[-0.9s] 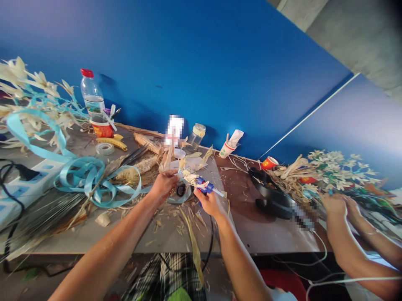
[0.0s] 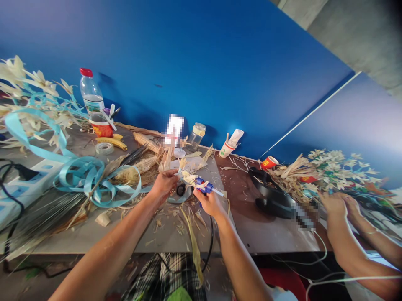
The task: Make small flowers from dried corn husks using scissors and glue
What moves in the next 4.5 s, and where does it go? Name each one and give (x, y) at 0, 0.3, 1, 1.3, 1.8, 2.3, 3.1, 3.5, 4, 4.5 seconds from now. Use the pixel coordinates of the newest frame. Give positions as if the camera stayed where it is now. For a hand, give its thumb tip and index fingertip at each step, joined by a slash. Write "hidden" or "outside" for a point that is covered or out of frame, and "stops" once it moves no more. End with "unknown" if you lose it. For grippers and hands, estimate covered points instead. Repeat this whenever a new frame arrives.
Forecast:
blue hot glue gun: (202, 184) (202, 184) (203, 184) (205, 184) (211, 179) (214, 183) (211, 182) (211, 181) (211, 181) (204, 184)
right hand: (195, 190)/(192, 190) (195, 190)/(192, 188) (197, 188)/(193, 187) (198, 189)/(195, 189) (205, 181)/(204, 185) (207, 185)/(204, 190) (204, 186)/(204, 194) (203, 184)/(202, 190) (205, 185)/(211, 184) (209, 182)/(208, 177)

